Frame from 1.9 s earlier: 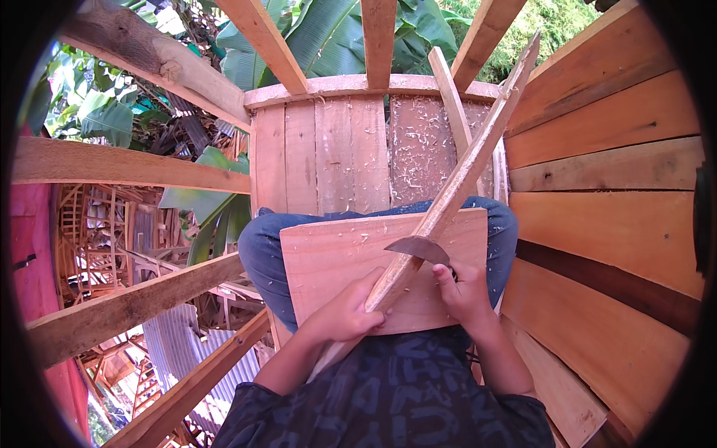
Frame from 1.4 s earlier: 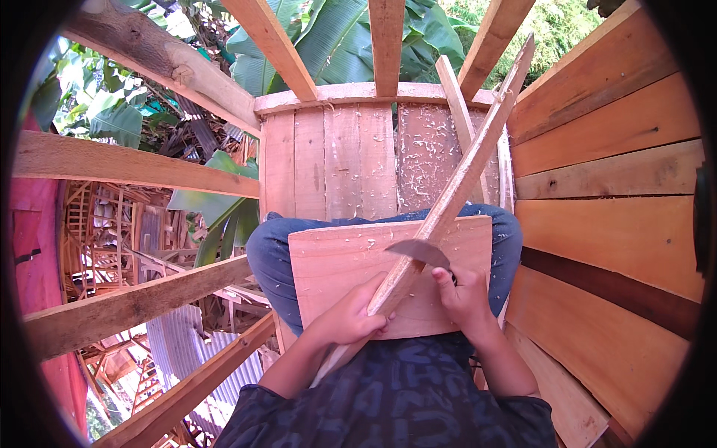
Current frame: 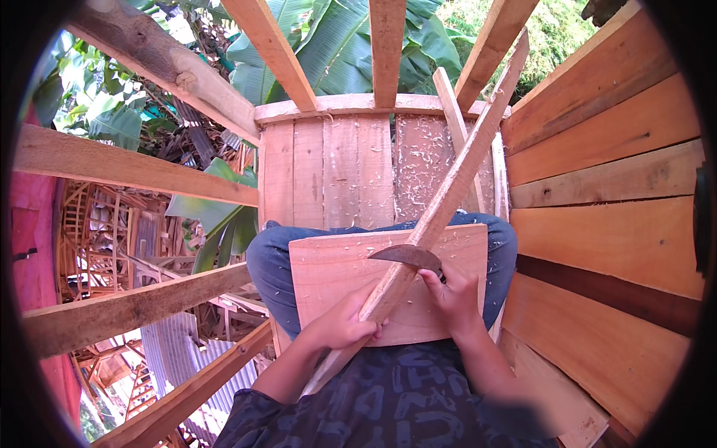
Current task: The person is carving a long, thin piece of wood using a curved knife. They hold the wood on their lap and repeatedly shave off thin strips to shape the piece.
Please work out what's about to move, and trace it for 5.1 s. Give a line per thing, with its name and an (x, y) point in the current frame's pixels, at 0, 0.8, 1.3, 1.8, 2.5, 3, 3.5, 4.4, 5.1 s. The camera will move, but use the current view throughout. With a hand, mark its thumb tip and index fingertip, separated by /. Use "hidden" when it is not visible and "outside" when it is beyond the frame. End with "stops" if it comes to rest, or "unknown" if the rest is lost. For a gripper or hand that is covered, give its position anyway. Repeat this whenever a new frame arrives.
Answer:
long carved wooden stick: (428, 228) (434, 233) (433, 232) (433, 233) (432, 231) (431, 230) (425, 231) (442, 239) (436, 236)
curved knife: (414, 256) (429, 265) (425, 259) (426, 259) (429, 257) (429, 256) (429, 253) (440, 274) (399, 295)
right hand: (415, 272)/(435, 278) (426, 281)/(440, 287) (413, 288)/(431, 292) (422, 278)/(435, 285) (427, 269)/(444, 270) (427, 267)/(447, 271) (429, 268)/(446, 273) (432, 289)/(451, 292) (414, 290)/(441, 291)

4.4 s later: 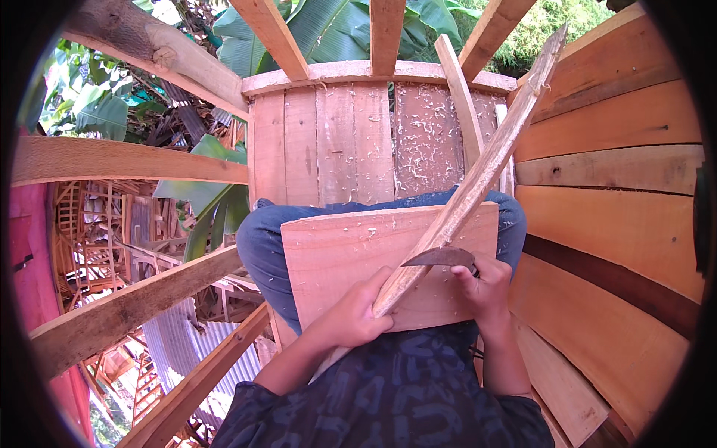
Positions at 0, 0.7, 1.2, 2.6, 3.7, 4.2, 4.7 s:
curved knife: (448, 256) (405, 279) (398, 283) (437, 246) (452, 238) (442, 251) (443, 256)
right hand: (440, 273)/(459, 276) (422, 275)/(449, 274) (412, 275)/(437, 274) (429, 274)/(441, 289) (450, 250)/(456, 259) (438, 268)/(447, 281) (429, 285)/(429, 286)

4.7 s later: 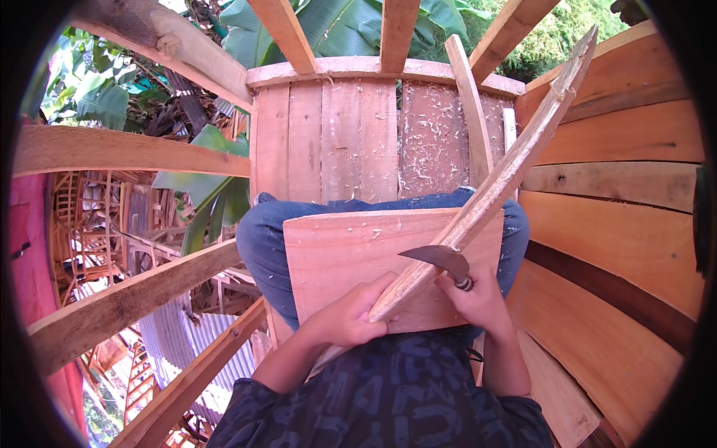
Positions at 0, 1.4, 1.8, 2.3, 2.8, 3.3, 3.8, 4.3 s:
long carved wooden stick: (467, 223) (467, 224) (463, 221) (459, 219) (474, 221) (476, 220) (490, 215) (478, 211)
curved knife: (447, 259) (449, 257) (446, 257) (446, 255) (543, 206) (457, 260) (606, 248) (449, 274)
left hand: (384, 325)/(412, 282) (384, 327)/(408, 287) (380, 325)/(408, 277) (379, 324)/(405, 278) (381, 331)/(405, 292) (387, 327)/(411, 288) (397, 322)/(423, 282) (405, 321)/(407, 278)
right hand: (431, 288)/(431, 288) (439, 287)/(444, 293) (427, 289)/(440, 303) (451, 261)/(457, 266) (492, 241)/(502, 264) (446, 273)/(443, 269) (582, 225)/(572, 252) (441, 294)/(445, 284)

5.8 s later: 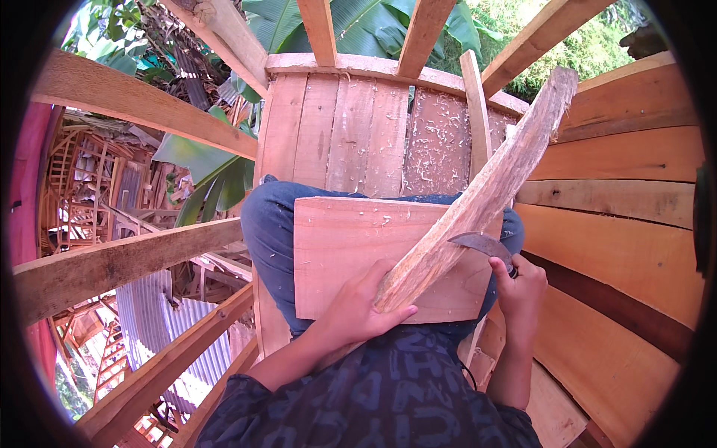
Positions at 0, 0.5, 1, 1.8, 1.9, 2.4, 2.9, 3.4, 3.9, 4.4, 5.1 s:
long carved wooden stick: (468, 218) (487, 221) (488, 227) (470, 221) (477, 224) (451, 212) (448, 222) (438, 208) (434, 214) (434, 221) (439, 221)
curved knife: (488, 245) (498, 251) (486, 273) (516, 218) (537, 238) (456, 264) (433, 307) (495, 246) (451, 243) (412, 274) (502, 240)
left hand: (411, 310)/(397, 270) (408, 331)/(393, 277) (393, 357)/(410, 324) (403, 357)/(394, 299) (401, 359)/(390, 302) (396, 351)/(375, 292) (390, 361)/(374, 299) (371, 321)/(347, 286) (375, 317)/(351, 285) stops
right hand: (485, 259)/(508, 275) (456, 273)/(448, 258) (469, 293)/(455, 281) (505, 247)/(506, 264) (522, 259)/(514, 274) (447, 277)/(483, 278) (441, 307)/(466, 302) (489, 261)/(497, 272) (454, 252)/(481, 264) (433, 281)/(456, 289) (501, 255)/(511, 277)

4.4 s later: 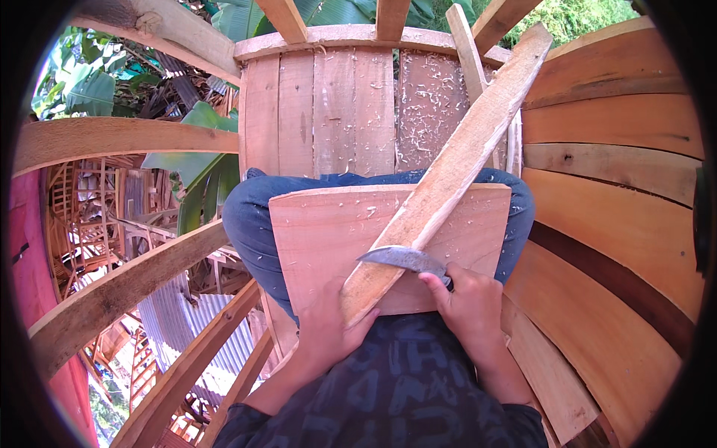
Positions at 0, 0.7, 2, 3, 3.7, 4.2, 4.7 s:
long carved wooden stick: (434, 198) (439, 197) (419, 201) (431, 206) (432, 214) (428, 209) (441, 198)
curved knife: (412, 260) (512, 216) (470, 193) (496, 227) (557, 190) (452, 217) (428, 241)
left hand: (376, 310)/(346, 279) (377, 310)/(351, 274) (367, 324)/(349, 287) (372, 328)/(349, 292) (373, 329)/(346, 293) (364, 330)/(352, 294) (367, 326)/(355, 291)
right hand: (436, 267)/(462, 272) (511, 235)/(523, 257) (486, 212)/(509, 229) (496, 245)/(517, 264) (549, 208)/(553, 233) (451, 239)/(481, 244) (461, 241)/(477, 247)

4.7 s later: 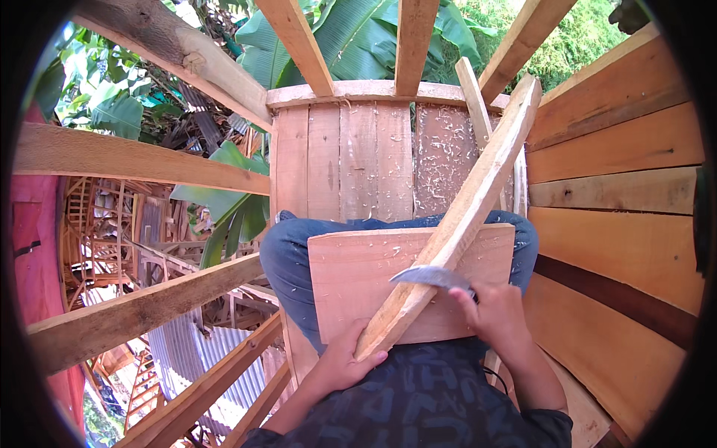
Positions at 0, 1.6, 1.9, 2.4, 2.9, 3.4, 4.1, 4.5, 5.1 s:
curved knife: (439, 277) (427, 301) (473, 251) (480, 239) (451, 273) (495, 216) (523, 183) (499, 211) (507, 202)
right hand: (468, 274)/(483, 280) (448, 299)/(469, 299) (474, 269)/(486, 279) (483, 256)/(496, 265) (462, 285)/(481, 286) (490, 243)/(505, 255) (513, 218)/(517, 240) (503, 235)/(506, 249) (510, 217)/(518, 234)

